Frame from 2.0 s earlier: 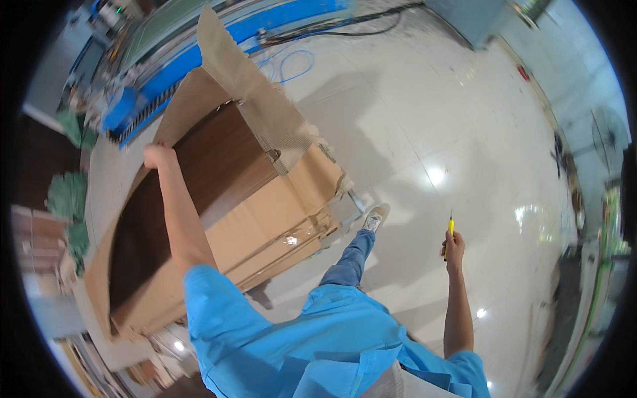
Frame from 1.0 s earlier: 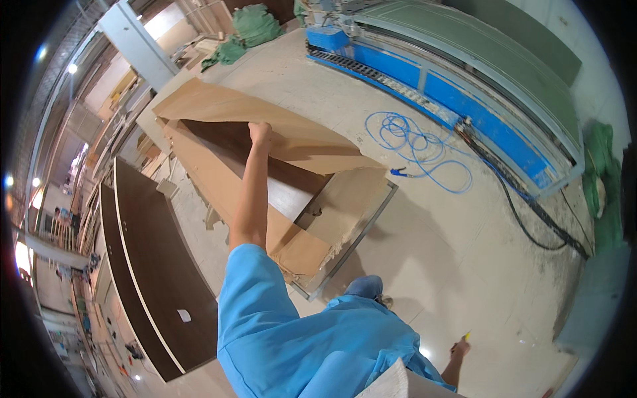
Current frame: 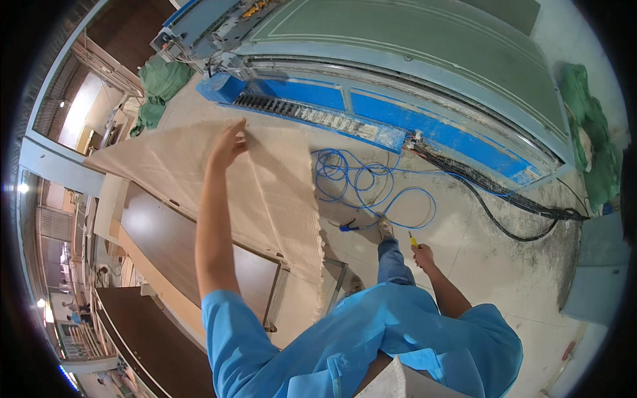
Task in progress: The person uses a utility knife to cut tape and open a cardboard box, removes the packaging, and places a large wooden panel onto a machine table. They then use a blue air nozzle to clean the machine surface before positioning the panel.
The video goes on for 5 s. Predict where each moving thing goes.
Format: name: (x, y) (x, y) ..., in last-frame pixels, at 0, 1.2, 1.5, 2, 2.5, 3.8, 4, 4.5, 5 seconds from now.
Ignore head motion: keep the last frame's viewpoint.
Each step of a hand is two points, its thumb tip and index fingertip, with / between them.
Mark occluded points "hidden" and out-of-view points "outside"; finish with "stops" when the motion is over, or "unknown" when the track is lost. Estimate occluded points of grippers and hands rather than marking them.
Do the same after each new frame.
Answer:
yellow utility knife: (414, 244) (361, 285) (362, 285) (366, 223) (395, 84) (434, 49) (436, 50) (435, 53) (432, 39)
blue air nozzle gun with hose: (347, 228) (347, 228) (361, 232) (538, 160) (550, 130) (495, 42) (505, 48) (522, 58) (449, 39)
brown cardboard packaging: (244, 204) (238, 75) stops
left hand: (244, 125)/(250, 125) (365, 280)/(366, 286) (365, 280)/(365, 285) (374, 216)/(371, 217) (402, 80)/(399, 81) (437, 47)/(434, 53) (438, 47)/(434, 53) (438, 50)/(432, 54) (430, 35)/(431, 42)
right hand: (414, 245)/(416, 250) (354, 236)/(353, 231) (369, 241)/(369, 238) (538, 172)/(528, 176) (549, 138)/(543, 141) (500, 50)/(497, 50) (506, 56)/(502, 56) (525, 65)/(520, 65) (459, 45)/(460, 54)

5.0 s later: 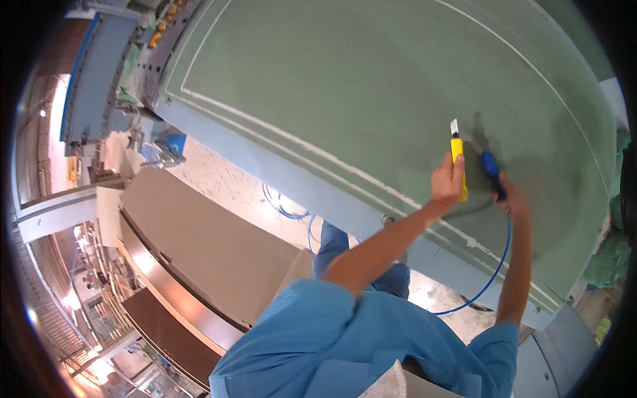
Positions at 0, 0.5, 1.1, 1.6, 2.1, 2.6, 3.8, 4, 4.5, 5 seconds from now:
yellow utility knife: (458, 159) (266, 80) (268, 83) (279, 73) (210, 100) (206, 86) (203, 127) (204, 182) (328, 245) (375, 301)
blue air nozzle gun with hose: (491, 167) (382, 63) outside (347, 7) (257, 73) outside (256, 138) (353, 228) (454, 373) (486, 369)
left hand: (456, 156)/(451, 161) (267, 75)/(266, 82) (269, 79)/(267, 89) (280, 76)/(276, 84) (207, 95)/(213, 100) (207, 86)/(208, 94) (200, 129)/(208, 128) (200, 177)/(209, 176) (325, 243)/(332, 240) (383, 300)/(380, 299)
right hand: (504, 169)/(496, 181) (407, 67)/(400, 76) outside (355, 6)/(358, 20) (269, 63)/(275, 73) outside (268, 141)/(274, 152) (364, 241)/(364, 245) (449, 369)/(447, 365) (481, 365)/(477, 363)

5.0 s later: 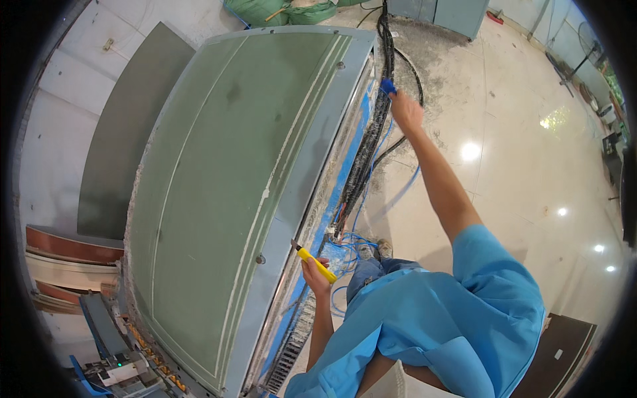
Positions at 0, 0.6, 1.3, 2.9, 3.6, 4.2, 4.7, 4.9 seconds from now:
yellow utility knife: (315, 264) (403, 193) (396, 212) (482, 146) (448, 122) (442, 116) stops
blue air nozzle gun with hose: (388, 89) (415, 123) (401, 71) (302, 70) (279, 70) (273, 73) stops
left hand: (308, 258)/(317, 258) (402, 185)/(405, 188) (391, 204)/(396, 209) (479, 146)/(478, 143) (443, 122)/(444, 120) (437, 116)/(439, 115) stops
right hand: (391, 96)/(398, 100) (421, 123)/(416, 132) (406, 73)/(403, 81) (304, 69)/(307, 69) (283, 68)/(285, 67) (279, 69)/(280, 68) stops

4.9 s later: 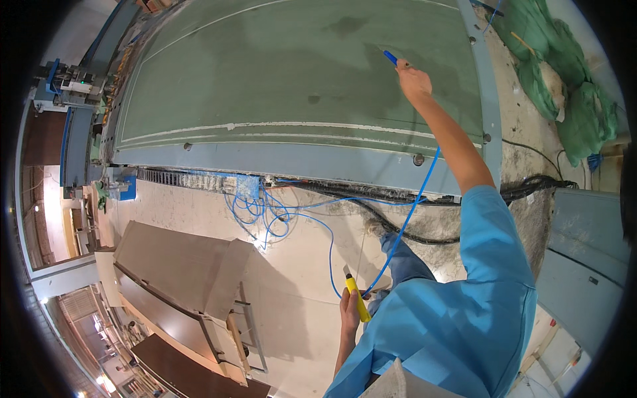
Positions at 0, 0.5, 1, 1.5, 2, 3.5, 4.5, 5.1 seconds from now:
yellow utility knife: (355, 296) (348, 293) (351, 296) (349, 295) (348, 294) (256, 336) (194, 253) (209, 246)
blue air nozzle gun with hose: (392, 59) (395, 67) (396, 61) (397, 61) (397, 70) (360, 90) (174, 85) (234, 27)
left hand: (351, 291)/(361, 292) (346, 288)/(354, 291) (347, 292)/(355, 293) (346, 289)/(354, 291) (345, 289)/(353, 291) (249, 332)/(255, 330) (189, 249)/(199, 251) (204, 243)/(212, 243)
right hand: (399, 71)/(407, 67) (400, 76)/(409, 76) (401, 73)/(410, 72) (402, 74)/(410, 74) (402, 79)/(408, 79) (361, 84)/(351, 89) (184, 81)/(185, 88) (243, 36)/(247, 35)

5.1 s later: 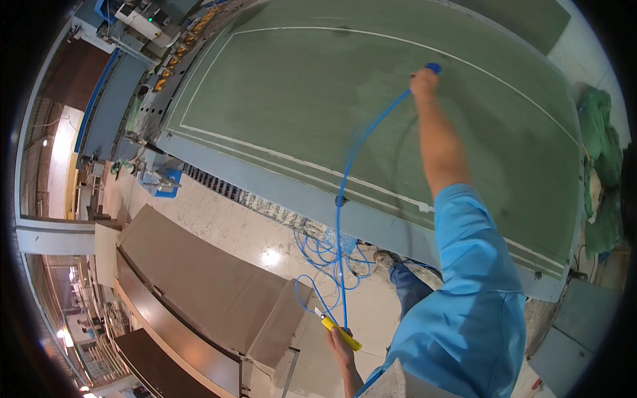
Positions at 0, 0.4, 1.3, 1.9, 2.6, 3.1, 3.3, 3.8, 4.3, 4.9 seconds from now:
yellow utility knife: (338, 331) (337, 349) outside outside outside outside outside outside outside outside
blue air nozzle gun with hose: (431, 70) (479, 129) (367, 338) stops
brown cardboard packaging: (194, 298) (194, 298) (194, 298) (194, 298) (194, 298) (194, 298) (194, 298) (194, 298) (194, 298) (208, 372)
left hand: (333, 328)/(339, 326) (330, 348)/(338, 345) outside outside outside outside outside outside outside outside
right hand: (414, 76)/(415, 77) (475, 146)/(474, 135) (314, 341)/(318, 342) (326, 375)/(327, 371) outside outside outside outside outside (238, 381)/(246, 377)

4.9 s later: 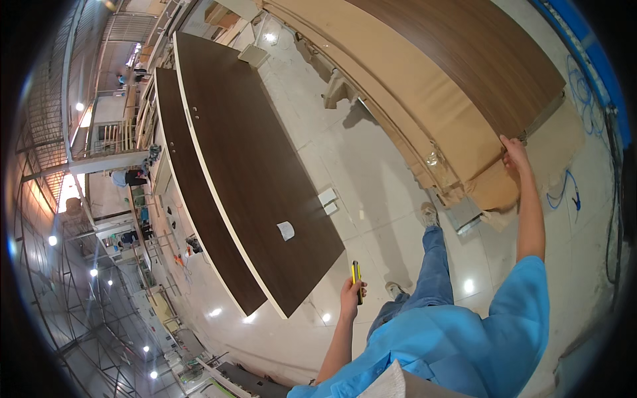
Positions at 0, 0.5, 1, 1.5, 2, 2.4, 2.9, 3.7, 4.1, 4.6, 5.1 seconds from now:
yellow utility knife: (356, 281) (359, 291) (354, 294) (348, 333) (367, 198) (396, 124) (383, 151) (368, 255) (340, 319) (322, 351) (259, 345)
brown cardboard packaging: (423, 104) (424, 99) (396, 98) (421, 85) (406, 82) (398, 129) (386, 117) (349, 119) stops
left hand: (359, 283)/(361, 280) (362, 290)/(363, 288) (354, 296)/(355, 292) (349, 329)/(351, 329) (377, 200)/(378, 202) (399, 132)/(393, 124) (390, 148)/(389, 148) (371, 255)/(377, 254) (336, 320)/(339, 313) (320, 351)/(320, 343) (334, 361)/(338, 357)
right hand: (501, 143)/(514, 146) (491, 150)/(497, 154) (397, 231)/(399, 229) (496, 135)/(513, 125) (473, 168)/(475, 163) (405, 219)/(406, 214) (452, 255)/(463, 237) (441, 220)/(443, 217) (365, 287)/(368, 281) (322, 354)/(325, 352) (260, 345)/(264, 347)

